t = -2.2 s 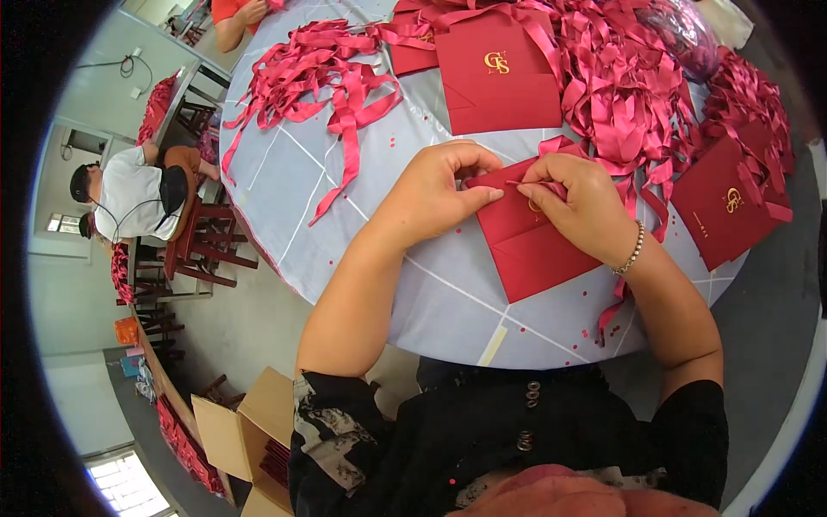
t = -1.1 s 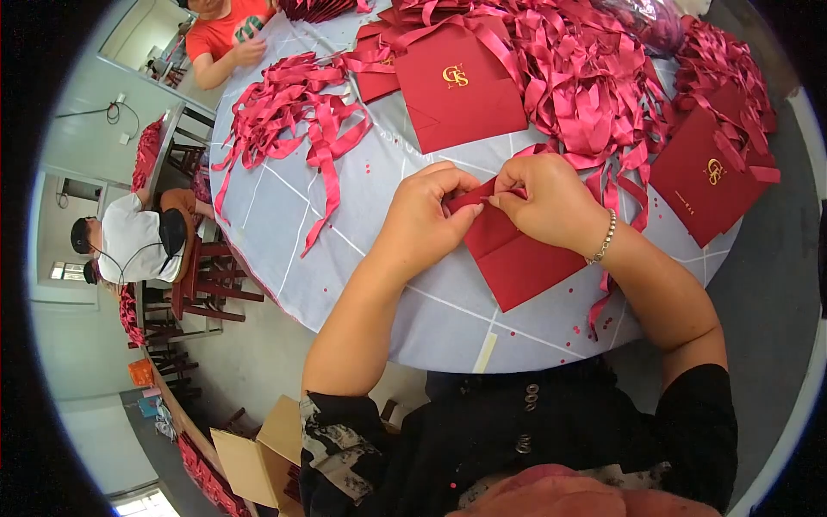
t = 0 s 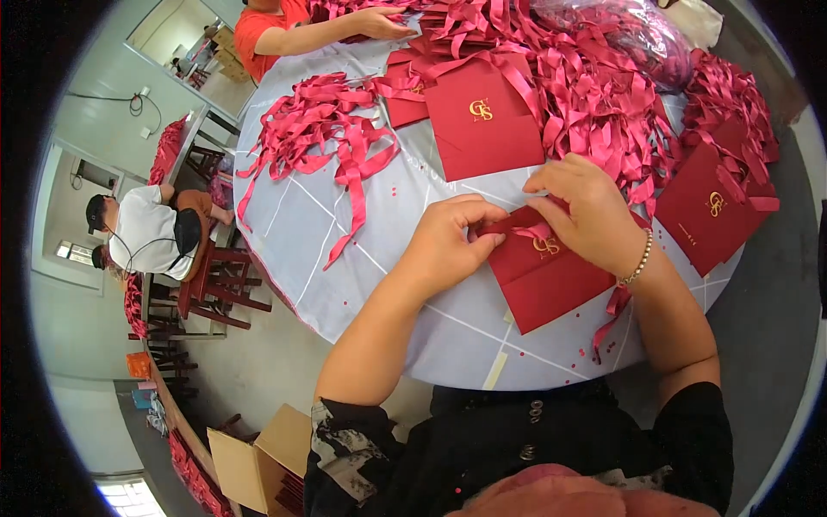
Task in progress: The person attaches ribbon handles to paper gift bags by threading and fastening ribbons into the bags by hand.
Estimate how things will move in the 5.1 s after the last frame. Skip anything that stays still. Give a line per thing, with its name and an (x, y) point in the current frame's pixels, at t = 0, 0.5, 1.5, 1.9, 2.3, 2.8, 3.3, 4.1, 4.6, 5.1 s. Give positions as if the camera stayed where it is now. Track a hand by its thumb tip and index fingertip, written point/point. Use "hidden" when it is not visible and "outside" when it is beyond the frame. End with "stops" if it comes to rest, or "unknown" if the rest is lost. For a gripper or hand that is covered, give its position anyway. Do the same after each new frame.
red paper gift bag with gold logo: (545, 265) (548, 301) (505, 292) (501, 299) (516, 311) (507, 271) (508, 272) (512, 271) stops
pink satin ribbon: (532, 233) (527, 277) (502, 240) (504, 237) (509, 263) (517, 239) (522, 222) (530, 207) (535, 218) (539, 229)
left hand: (496, 243)/(502, 223) (491, 273)/(507, 268) (390, 229)/(396, 216) (493, 229)/(504, 213) (503, 261)/(514, 253) (471, 241)/(459, 238) (478, 234)/(466, 236) (483, 227)/(476, 238) (483, 231)/(479, 236) (486, 233)/(487, 236)
right hand: (532, 213)/(533, 199) (527, 268)/(529, 257) (539, 240)/(540, 232) (523, 231)/(527, 227) (523, 259)/(528, 253) (561, 229)/(565, 221) (561, 216)/(562, 210) (588, 165)/(587, 160) (596, 156)/(586, 152) (599, 173)/(579, 156)

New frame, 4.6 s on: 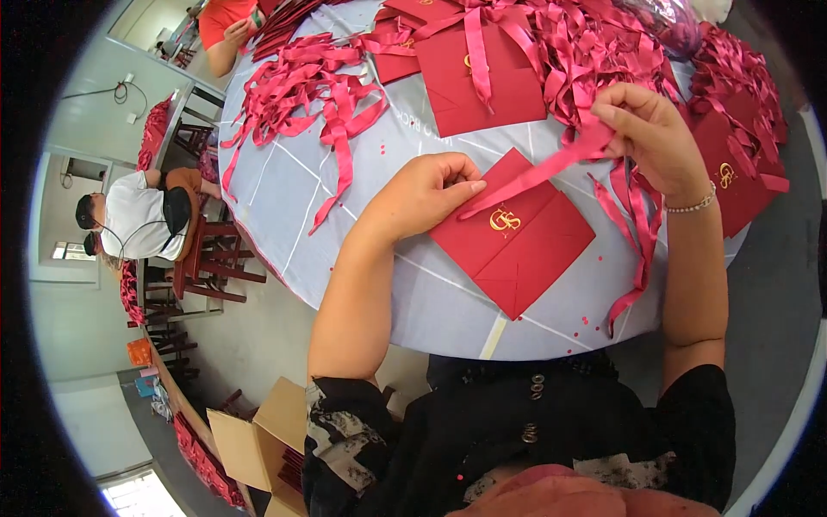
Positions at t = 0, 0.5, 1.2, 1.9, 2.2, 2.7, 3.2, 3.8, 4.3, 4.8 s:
red paper gift bag with gold logo: (513, 233) (518, 232) (520, 233) (528, 237) (532, 238) (539, 248) (531, 231) (532, 237) (533, 239) (536, 256)
pink satin ribbon: (536, 174) (541, 186) (542, 178) (538, 155) (544, 154) (566, 221) (521, 203) (523, 211) (547, 200) (566, 222)
left hand: (479, 188)/(475, 194) (483, 191)/(483, 194) (483, 198)/(483, 196) (482, 211)/(488, 201) (485, 214)/(485, 202) (513, 216)/(499, 200) (497, 190)/(492, 189) (509, 192)/(504, 190) (508, 197)/(504, 194) (520, 217)/(512, 209)
right hand: (603, 112)/(592, 107) (608, 128)/(586, 109) (574, 170)/(582, 165) (584, 101)/(585, 101) (593, 91)/(590, 87) (538, 193)/(530, 189) (535, 182)/(525, 176) (534, 178)/(532, 172) (537, 185)/(543, 180) (546, 201)/(539, 172)

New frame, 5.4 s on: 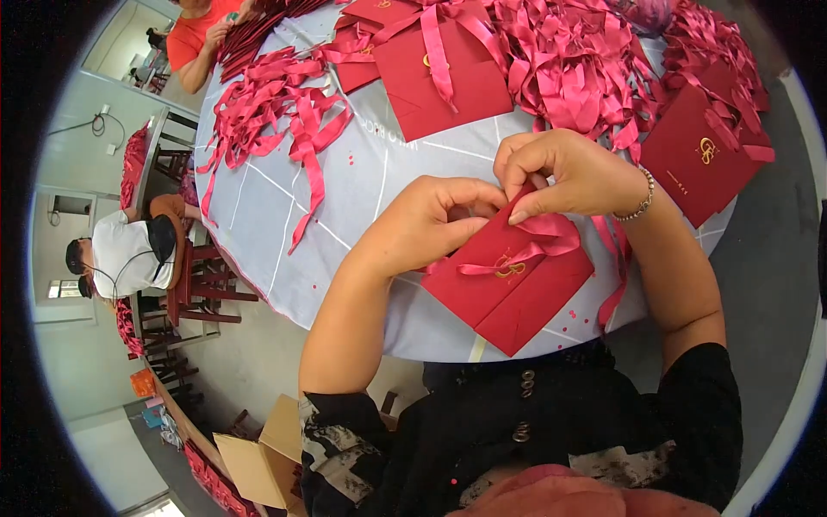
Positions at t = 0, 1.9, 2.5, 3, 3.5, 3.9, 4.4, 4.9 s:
red paper gift bag with gold logo: (510, 274) (503, 194) (516, 199) (517, 202) (473, 190) (469, 183) (470, 223) (499, 270)
pink satin ribbon: (545, 235) (505, 159) (460, 185) (454, 195) (407, 186) (414, 170) (423, 150) (469, 160)
pink satin ribbon: hidden hidden (594, 215) (596, 218) (575, 206) (545, 196) (565, 219) (585, 257)
left hand: (494, 224)/(505, 215) (383, 121)/(403, 118) (402, 131)/(405, 104) (462, 212)/(454, 151) (410, 157)/(416, 125) (422, 172)/(395, 156) (460, 192)/(432, 167) (473, 214)/(466, 201)
right hand: (517, 226)/(521, 207) (551, 175)/(544, 160) (547, 140)/(553, 126) (579, 172)/(576, 162) (551, 158)/(542, 152) (524, 148)/(525, 140) (507, 170)/(511, 164) (493, 214)/(495, 206)

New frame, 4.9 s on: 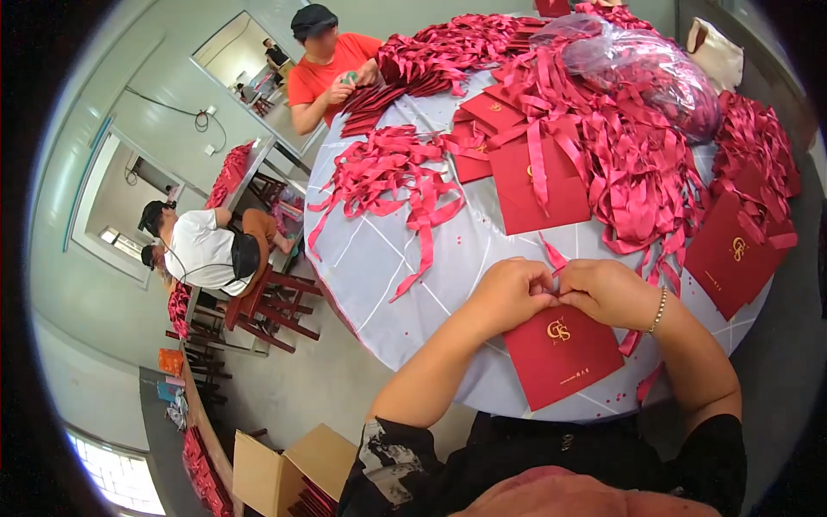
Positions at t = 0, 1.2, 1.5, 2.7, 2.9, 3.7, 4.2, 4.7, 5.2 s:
red paper gift bag with gold logo: (562, 346) (577, 305) (576, 308) stops
pink satin ribbon: (553, 256) (562, 250) (561, 251) (570, 244) stops
left hand: (548, 300)/(545, 289) (545, 291)/(541, 266) (538, 289)/(538, 263) (548, 289)/(548, 271) (549, 288)/(549, 267) (549, 287)/(551, 274) (549, 288)/(550, 272) (550, 289)/(546, 267) (550, 292)/(550, 264)
right hand: (565, 301)/(566, 295) (584, 260)/(591, 259) (582, 261)/(589, 260) (566, 285)/(563, 277) (565, 284)/(562, 278) (563, 286)/(561, 280) (565, 286)/(564, 280) (566, 287)/(564, 280) (564, 283)/(558, 277)

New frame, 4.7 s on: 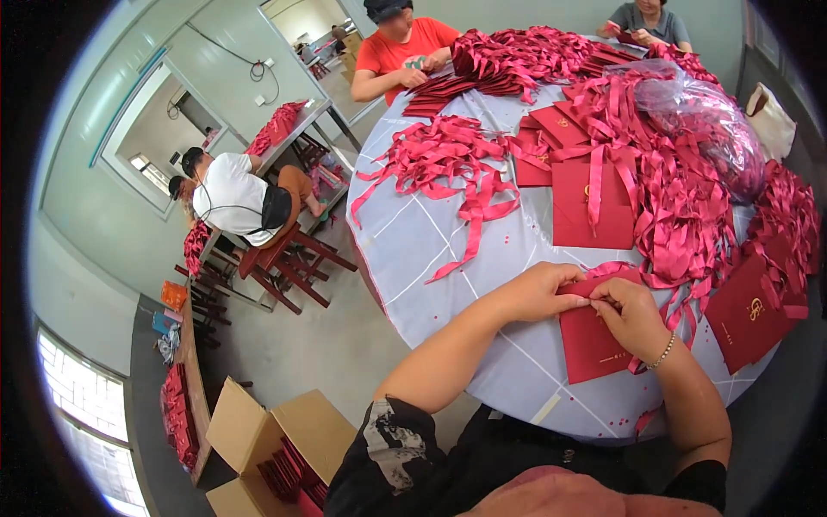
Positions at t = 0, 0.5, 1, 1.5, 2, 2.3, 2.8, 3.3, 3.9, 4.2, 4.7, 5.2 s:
red paper gift bag with gold logo: (601, 331) (599, 330) (598, 330) (596, 333) (595, 347) (597, 355) (602, 343) (610, 348) (616, 355) (611, 364) (602, 373) (610, 344)
pink satin ribbon: (610, 269) (609, 270) (607, 265) (607, 265) (610, 267) (615, 270) (609, 269) (606, 276) (602, 274) (596, 277) (592, 281) (605, 267)
pink satin ribbon: (636, 364) (636, 364) (634, 362) (631, 367) (632, 366) (633, 366) (635, 365) (642, 365) (645, 370) (647, 375) (610, 355) (581, 293)
left hand: (582, 306)/(582, 284) (581, 308)/(585, 283) (574, 313)/(579, 286) (573, 312)/(583, 285) (574, 315)/(586, 290) (579, 316)/(591, 297) (583, 317)/(589, 295) (586, 321)/(594, 308) (581, 329)/(589, 335) (570, 327)/(578, 327) (555, 327)/(565, 329) (514, 257)/(521, 245)
right hand: (596, 307)/(596, 300) (596, 302)/(592, 296) (602, 295)/(600, 290) (593, 300)/(593, 297) (585, 314)/(590, 299) (594, 307)/(598, 301) (595, 307)/(600, 302) (603, 320)/(610, 300) (597, 340)/(610, 317) (590, 343)/(607, 316) (583, 324)/(596, 327) (597, 306)/(608, 303)

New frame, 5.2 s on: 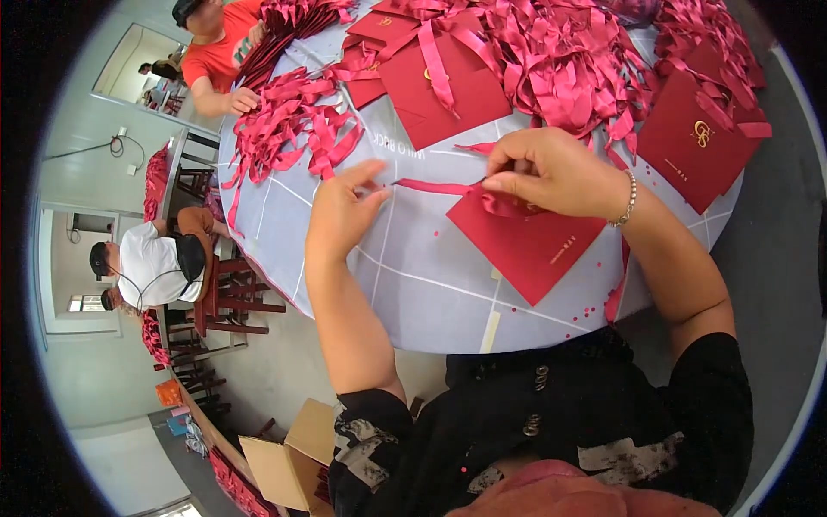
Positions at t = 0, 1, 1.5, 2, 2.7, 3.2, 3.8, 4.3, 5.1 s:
red paper gift bag with gold logo: (530, 233) (488, 220) (497, 217) (505, 220) (504, 220) (506, 219) (511, 226) (511, 224) (509, 237)
pink satin ribbon: (481, 149) (456, 146) (458, 145) (464, 144) (473, 142) (473, 143) (473, 145) (469, 144) (465, 146)
pink satin ribbon: (465, 190) (480, 184) (498, 138) (525, 184) (516, 204) (509, 204) (502, 205) (502, 202) (503, 214)
left hand: (381, 185)/(384, 168) (456, 181)/(452, 180) (471, 183)/(468, 181) (485, 177)/(479, 173) (481, 174)/(478, 167) (484, 174)/(475, 165) (485, 180)/(480, 167) (487, 175)/(476, 163) (484, 181)/(480, 169)
right hand: (492, 197)/(506, 187) (538, 162)/(532, 158) (539, 103)/(529, 96) (520, 123)/(509, 117) (509, 155)/(501, 151) (510, 152)/(507, 146) (505, 162)/(503, 166) (508, 164)/(504, 163) (513, 183)/(511, 165)

